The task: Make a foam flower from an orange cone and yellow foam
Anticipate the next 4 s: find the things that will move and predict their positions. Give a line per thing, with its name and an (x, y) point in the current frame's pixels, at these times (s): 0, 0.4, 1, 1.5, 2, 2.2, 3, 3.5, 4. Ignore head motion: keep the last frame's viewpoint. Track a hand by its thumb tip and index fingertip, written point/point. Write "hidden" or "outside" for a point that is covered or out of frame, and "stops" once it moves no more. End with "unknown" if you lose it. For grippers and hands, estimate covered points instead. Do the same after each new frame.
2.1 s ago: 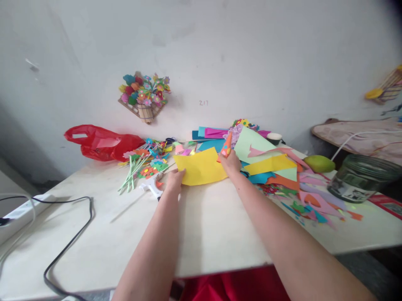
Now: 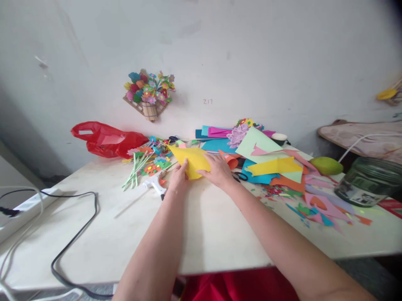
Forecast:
yellow foam sheet: (192, 160) (191, 157) (194, 158) (197, 157) (193, 157) (192, 156) (192, 153) (198, 142) (209, 137)
left hand: (188, 160)/(190, 158) (193, 161)/(195, 159) (192, 159)/(192, 158) (192, 157)/(191, 167) (194, 164)/(198, 165) (192, 164)/(196, 161) (177, 154)/(194, 152) (191, 155)/(203, 157) (203, 160)/(213, 164)
right hand: (199, 169)/(202, 155) (197, 169)/(199, 163) (201, 166)/(203, 171) (204, 165)/(205, 168) (204, 169)/(202, 168) (207, 168)/(205, 166) (214, 156)/(211, 156) (213, 156)/(214, 159) (209, 156)/(206, 157)

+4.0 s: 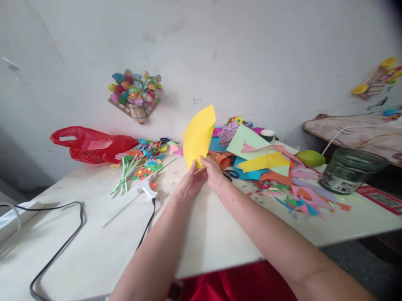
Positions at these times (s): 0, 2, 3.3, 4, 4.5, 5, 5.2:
yellow foam sheet: (199, 137) (190, 153) (189, 155) (189, 154) stops
black-handled scissors: (229, 174) (219, 175) (198, 175) (197, 175) (196, 174) stops
left hand: (194, 160)/(204, 163) (183, 163)/(182, 159) stops
right hand: (200, 156)/(196, 157) (222, 178)/(222, 179) (193, 175)/(200, 179) (191, 174)/(200, 179) (189, 173)/(199, 178) stops

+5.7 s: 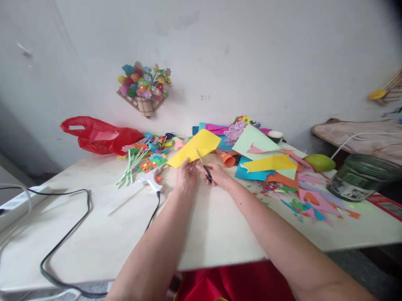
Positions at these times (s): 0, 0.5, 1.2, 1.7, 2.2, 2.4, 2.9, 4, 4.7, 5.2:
yellow foam sheet: (195, 147) (195, 147) (195, 147) (195, 148) (195, 149) (195, 150) (196, 151) (199, 154) stops
right hand: (195, 166)/(203, 173) (195, 166)/(203, 173) (196, 168)/(204, 174) (196, 168)/(204, 174) (196, 170)/(205, 175) (196, 170)/(205, 175) (198, 171)/(206, 176) (200, 174)/(208, 177) (201, 177)/(209, 177) (201, 178)/(207, 179)

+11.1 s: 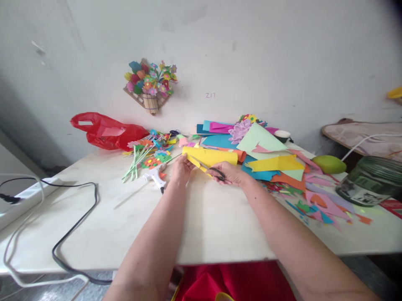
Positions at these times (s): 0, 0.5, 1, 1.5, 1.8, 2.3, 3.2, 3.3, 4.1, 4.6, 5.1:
yellow foam sheet: (210, 159) (210, 161) (210, 163) (211, 167) (211, 164) (212, 165) (214, 176) (219, 179) (220, 171) (208, 153) (206, 151)
black-handled scissors: (210, 169) (211, 171) (212, 171) (213, 172) (212, 172) (213, 173) (223, 159) (223, 159) (227, 152) (238, 146) (253, 138)
right hand: (206, 172)/(213, 177) (207, 174)/(214, 178) (207, 175)/(214, 179) (208, 175)/(214, 179) (208, 176)/(215, 180) (208, 176)/(215, 180) (218, 160)/(219, 163) (218, 160)/(218, 162) (222, 154)/(223, 150) (234, 146)/(234, 143) (244, 144)/(249, 139)

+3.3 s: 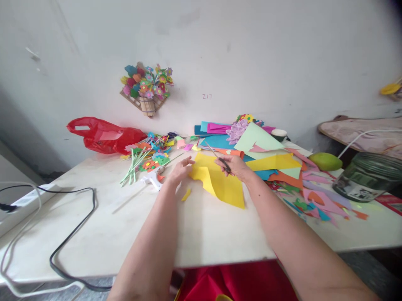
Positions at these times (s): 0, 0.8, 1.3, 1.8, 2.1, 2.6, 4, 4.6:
yellow foam sheet: (217, 180) (218, 172) (205, 154) (204, 152) (200, 152) (193, 153) (200, 161) (200, 163)
orange cone: (234, 153) (234, 153) (234, 153) (234, 153) (234, 153) (234, 153) (234, 153) (226, 150)
black-handled scissors: (220, 160) (225, 152) (235, 147) (249, 138) (236, 141) (230, 150) (218, 165) (222, 171)
left hand: (192, 171)/(193, 163) (197, 163)/(193, 163) (176, 151)/(177, 154) (171, 153)/(173, 156) (170, 153)/(172, 156) (169, 157)/(170, 157) (190, 171)/(184, 167) (188, 171)/(183, 166)
right hand: (215, 161)/(216, 163) (219, 154)/(220, 151) (231, 147)/(231, 143) (241, 144)/(246, 139) (231, 149)/(236, 142) (225, 155)/(229, 150) (218, 169)/(221, 167) (230, 154)/(228, 150)

